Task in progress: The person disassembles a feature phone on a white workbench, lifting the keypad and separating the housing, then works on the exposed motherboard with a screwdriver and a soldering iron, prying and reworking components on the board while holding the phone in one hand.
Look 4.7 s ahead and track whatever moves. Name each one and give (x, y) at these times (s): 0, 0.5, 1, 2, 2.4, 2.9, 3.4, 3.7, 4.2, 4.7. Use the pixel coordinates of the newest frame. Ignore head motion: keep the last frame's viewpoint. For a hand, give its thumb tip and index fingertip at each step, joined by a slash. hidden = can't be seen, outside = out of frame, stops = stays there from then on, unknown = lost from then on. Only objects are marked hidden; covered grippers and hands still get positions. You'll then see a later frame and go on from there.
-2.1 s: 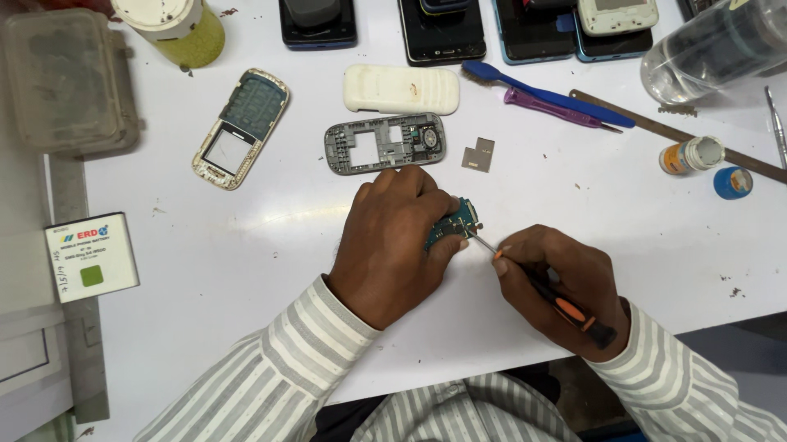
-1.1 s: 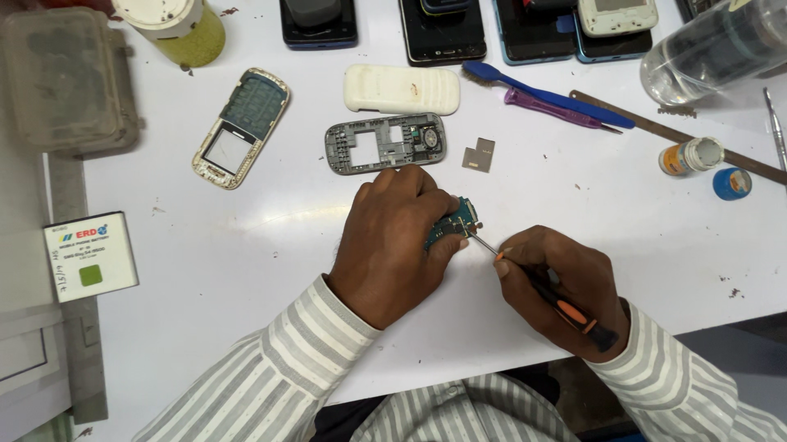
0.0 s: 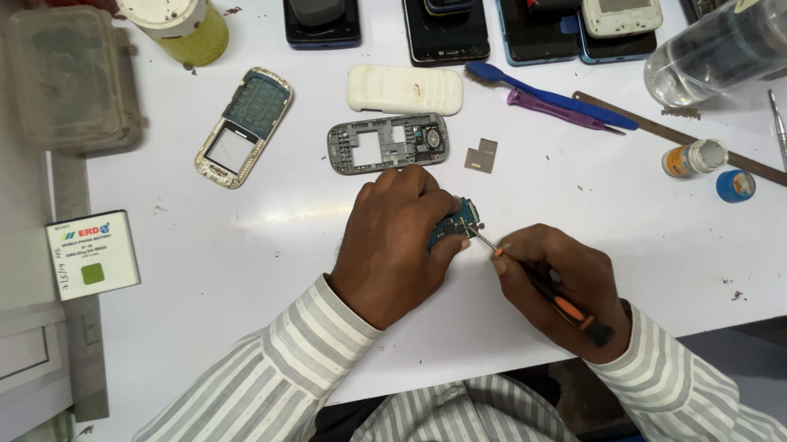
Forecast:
teal phone motherboard: (453, 223) (453, 225) (452, 228) (443, 229) (446, 209) (454, 200) (455, 211) (457, 209) (470, 201) (473, 215)
orange and black screwdriver: (541, 286) (544, 288) (542, 288) (546, 274) (542, 257) (576, 172) (549, 199) (547, 197) (578, 188) (582, 195)
left hand: (460, 248)/(456, 212) (460, 249)/(455, 214) (460, 250)/(455, 213) (448, 255)/(447, 176) (446, 229)/(447, 151) (473, 229)/(464, 135) (474, 242)/(463, 148) (473, 244)/(466, 152) (469, 243)/(458, 159) (479, 257)/(464, 183)
right hand: (504, 265)/(514, 262) (506, 267)/(514, 263) (504, 268)/(508, 262) (511, 257)/(508, 241) (505, 246)/(506, 223) (539, 160)/(516, 143) (495, 240)/(491, 163) (497, 234)/(495, 167) (518, 235)/(524, 163) (524, 249)/(528, 174)

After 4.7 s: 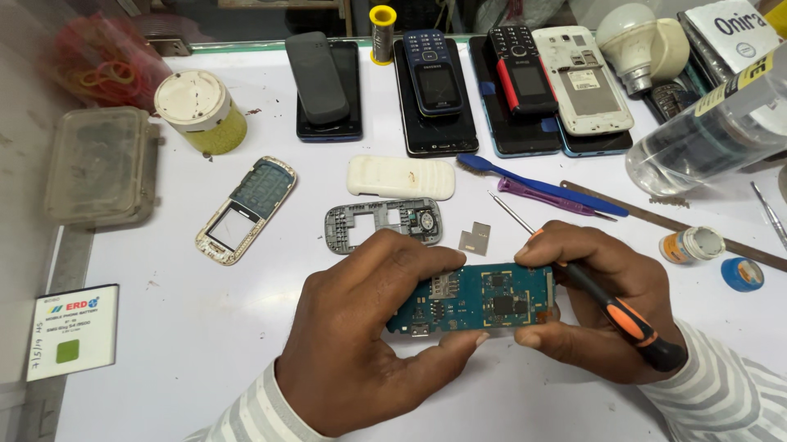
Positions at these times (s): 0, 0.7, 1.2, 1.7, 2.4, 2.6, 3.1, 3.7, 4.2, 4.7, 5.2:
teal phone motherboard: (470, 298) (474, 297) (477, 295) (476, 295) (482, 277) (480, 278) stops
orange and black screwdriver: (583, 280) (589, 276) (592, 275) (590, 274) (595, 267) (592, 268) (590, 269) (589, 268) (589, 268) stops
left hand: (477, 344)/(458, 264) (479, 343)/(463, 264) (481, 342)/(466, 263) (479, 340)/(462, 261) (437, 301)/(442, 227) (428, 300)/(445, 240) (447, 297)/(449, 248) (406, 301)/(446, 244) (396, 299)/(446, 240) (395, 285)/(445, 238) (401, 275)/(443, 237)
right hand: (528, 337)/(525, 257) (533, 335)/(531, 255) (538, 334)/(535, 254) (535, 330)/(533, 249) (538, 319)/(538, 241) (536, 319)/(537, 243) (533, 322)/(534, 246) stops

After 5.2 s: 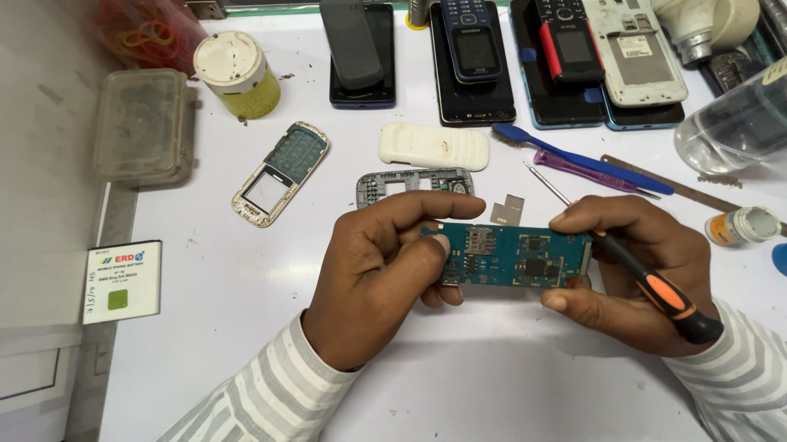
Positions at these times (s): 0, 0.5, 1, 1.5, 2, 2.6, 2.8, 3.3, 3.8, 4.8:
teal phone motherboard: (504, 257) (502, 252) (500, 253) (477, 311) (473, 316) (480, 293) stops
orange and black screwdriver: (621, 253) (620, 250) (613, 252) (639, 261) (613, 258) (622, 243) (618, 240) (624, 250) (624, 252) (619, 256)
left hand: (430, 245)/(473, 210) (454, 272)/(466, 199) (485, 294)/(482, 221) (457, 335)/(472, 285) (448, 334)/(468, 284) (468, 328)/(468, 264) (474, 325)/(474, 271) (473, 325)/(473, 278) stops
right hand: (558, 300)/(563, 225) (557, 293)/(562, 219) (559, 299)/(555, 216) (600, 237)/(549, 235) (548, 290)/(543, 278) (555, 259)/(571, 257) (552, 257)/(572, 256) (554, 269)/(554, 265) stops

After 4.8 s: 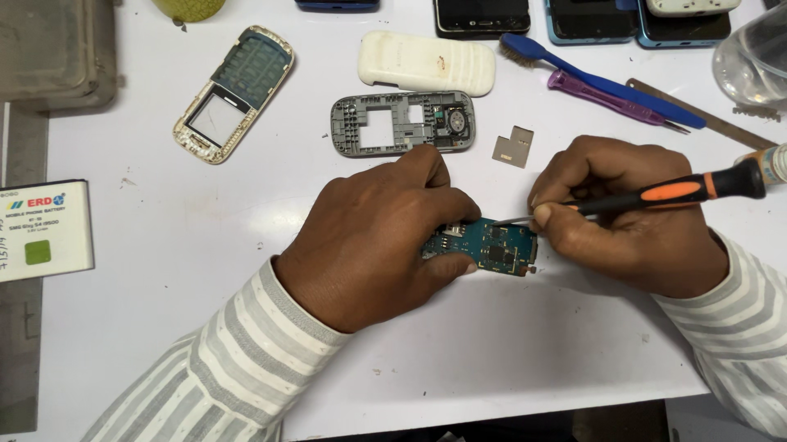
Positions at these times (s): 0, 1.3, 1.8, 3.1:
orange and black screwdriver: (630, 200) (641, 178) (665, 139) (585, 215)
small L-shaped metal shield plate: (514, 147) (514, 147) (514, 147) (507, 208)
left hand: (462, 276)/(466, 227) (456, 268)/(460, 216) (407, 165)/(404, 129) (496, 218)/(488, 191)
right hand: (549, 217)/(555, 217) (564, 181)/(564, 188) (602, 122)/(578, 111) (531, 205)/(532, 176)

